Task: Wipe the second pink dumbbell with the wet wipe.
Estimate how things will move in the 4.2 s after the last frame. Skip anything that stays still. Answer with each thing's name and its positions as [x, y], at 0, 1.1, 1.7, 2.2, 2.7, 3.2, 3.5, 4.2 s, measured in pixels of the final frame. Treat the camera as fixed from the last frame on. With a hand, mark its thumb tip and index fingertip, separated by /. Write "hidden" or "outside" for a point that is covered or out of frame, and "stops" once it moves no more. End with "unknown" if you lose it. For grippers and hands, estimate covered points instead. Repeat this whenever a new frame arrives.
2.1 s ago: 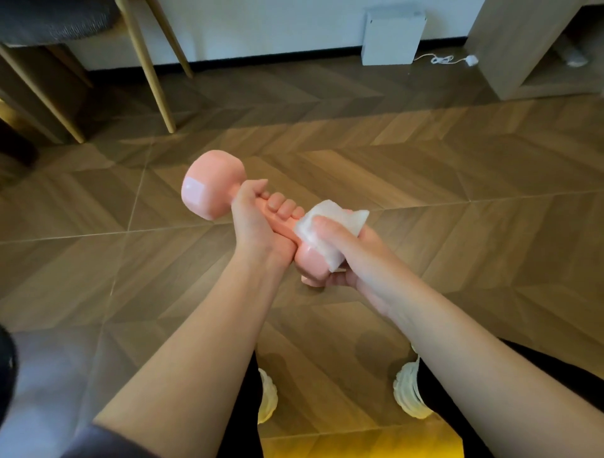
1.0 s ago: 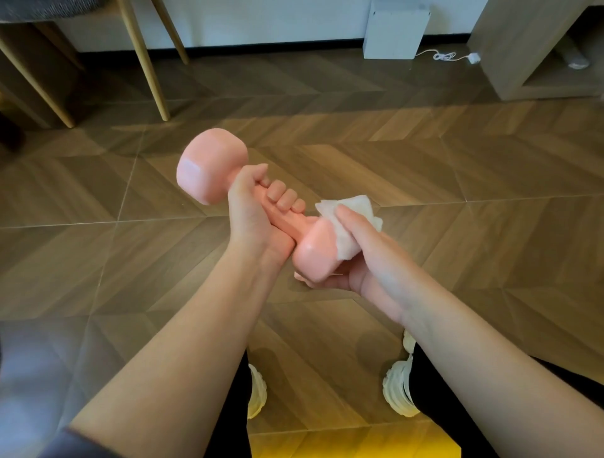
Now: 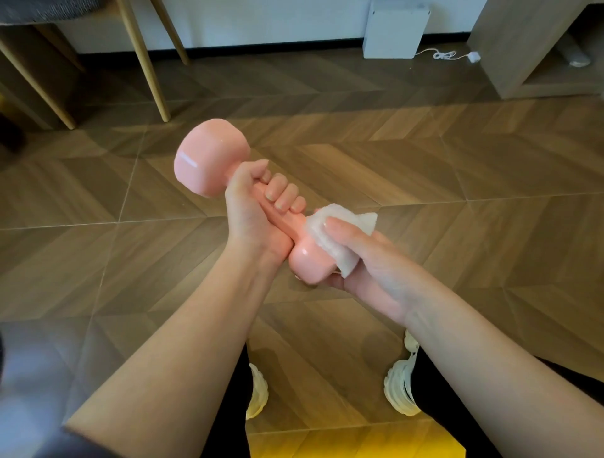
pink dumbbell: [267, 203] [266, 204] [266, 204] [271, 200] [274, 202] [299, 217] [296, 212] [297, 217]
white wet wipe: [341, 235] [348, 229] [341, 245] [348, 239] [340, 251] [345, 257] [348, 257] [338, 257]
left hand: [272, 167]/[262, 184] [272, 165]/[263, 184] [271, 164]/[262, 183] [273, 156]/[270, 178] [292, 172]/[278, 193] [330, 194]/[307, 209] [322, 180]/[311, 206] [327, 192]/[306, 214]
right hand: [317, 223]/[305, 221] [326, 215]/[305, 222] [321, 240]/[307, 223] [327, 229]/[304, 226] [311, 243]/[300, 246] [319, 251]/[307, 253] [327, 250]/[316, 248] [316, 246]/[308, 250]

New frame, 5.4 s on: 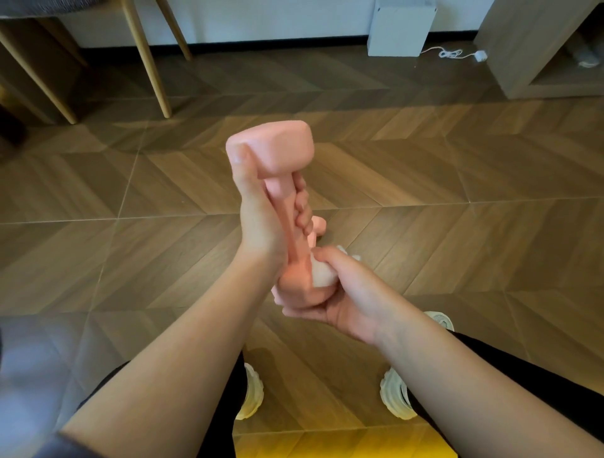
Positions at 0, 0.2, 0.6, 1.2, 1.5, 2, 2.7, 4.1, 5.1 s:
pink dumbbell: [287, 212] [297, 216] [297, 216] [294, 213] [301, 213] [290, 194] [302, 216] [296, 225] [290, 226]
white wet wipe: [326, 268] [328, 268] [329, 266] [330, 268] [328, 262] [336, 247] [332, 263] [352, 243] [331, 244]
left hand: [238, 146]/[303, 192] [246, 148]/[316, 199] [239, 142]/[320, 195] [234, 138]/[317, 196] [240, 140]/[320, 196] [228, 127]/[310, 170] [249, 138]/[322, 200] [256, 143]/[311, 201] [242, 145]/[302, 196]
right hand: [304, 255]/[293, 260] [307, 250]/[297, 258] [307, 251]/[297, 256] [311, 253]/[297, 255] [312, 245]/[301, 252] [315, 230]/[309, 228] [309, 247]/[298, 249] [329, 239]/[343, 233] [325, 250]/[328, 247]

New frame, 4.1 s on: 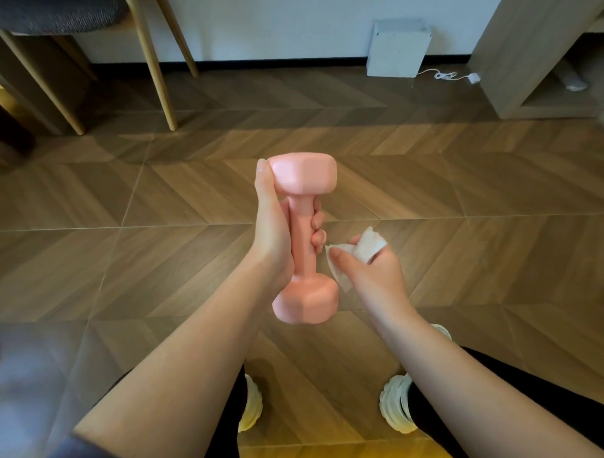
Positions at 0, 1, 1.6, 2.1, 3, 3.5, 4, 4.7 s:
pink dumbbell: [303, 236] [297, 237] [312, 244] [320, 248] [374, 182] [395, 164] [394, 184] [394, 184]
white wet wipe: [355, 254] [334, 255] [326, 277] [315, 281] [346, 201] [352, 176] [350, 194] [369, 192]
left hand: [268, 159]/[318, 213] [254, 161]/[309, 209] [280, 164]/[331, 218] [297, 164]/[350, 221] [311, 202]/[356, 232] unknown
right hand: [332, 250]/[346, 244] [328, 260]/[332, 258] [318, 281]/[318, 276] [309, 287]/[297, 288] [341, 211]/[329, 213] [343, 190]/[336, 180] [336, 214]/[330, 201] [370, 194]/[352, 194]

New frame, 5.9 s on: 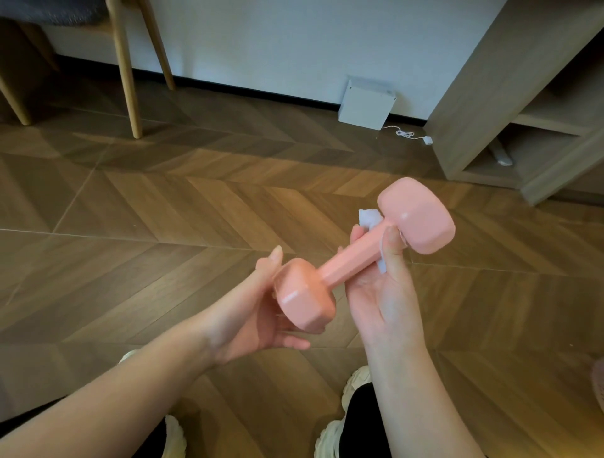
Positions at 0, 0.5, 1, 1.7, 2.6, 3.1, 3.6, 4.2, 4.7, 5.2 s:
pink dumbbell: [361, 255] [356, 246] [353, 245] [345, 247] [339, 243] [346, 244] [330, 236] [343, 237] [347, 242] [350, 245]
white wet wipe: hidden hidden [374, 236] [362, 231] [345, 230] [353, 238] [340, 236] [347, 233] [357, 233] [366, 233]
left hand: [284, 244]/[320, 277] [312, 304]/[287, 224] [303, 286]/[288, 227] [276, 240]/[308, 288] [269, 241]/[304, 276] [307, 280]/[292, 233] [269, 240]/[294, 261] [272, 247]/[312, 273] unknown

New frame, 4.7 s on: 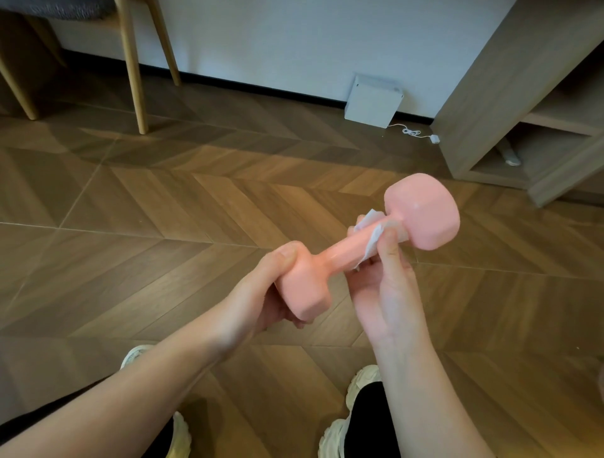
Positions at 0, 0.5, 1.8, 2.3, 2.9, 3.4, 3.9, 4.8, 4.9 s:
pink dumbbell: [359, 241] [361, 245] [367, 247] [351, 248] [354, 251] stops
white wet wipe: [370, 233] [379, 233] [346, 252] [365, 239] [368, 242] [340, 253] [371, 240] stops

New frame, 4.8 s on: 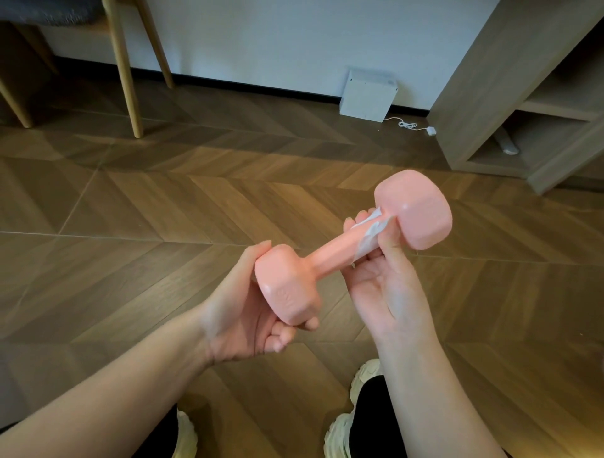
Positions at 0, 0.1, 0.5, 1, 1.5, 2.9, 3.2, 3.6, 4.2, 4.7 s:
pink dumbbell: [349, 247] [349, 246] [355, 243] [345, 225] [344, 219] [353, 233] stops
white wet wipe: [371, 234] [368, 233] [366, 234] [320, 245] [318, 232] [338, 237] [333, 233] [330, 237] [327, 235] [334, 233]
left hand: [273, 241]/[329, 281] [284, 244]/[329, 276] [279, 240]/[330, 290] [273, 236]/[326, 287] [268, 228]/[320, 275] [285, 242]/[291, 224] [299, 288]/[296, 218] [301, 274]/[279, 206] [294, 272]/[287, 207] [299, 273]/[291, 212]
right hand: [383, 222]/[367, 205] [378, 224]/[368, 205] [382, 230]/[364, 206] [309, 252]/[303, 237] [307, 243]/[316, 216] [346, 233]/[326, 226] [339, 233]/[326, 240] [335, 233]/[325, 234] [331, 234]/[322, 236] [340, 232]/[330, 232]

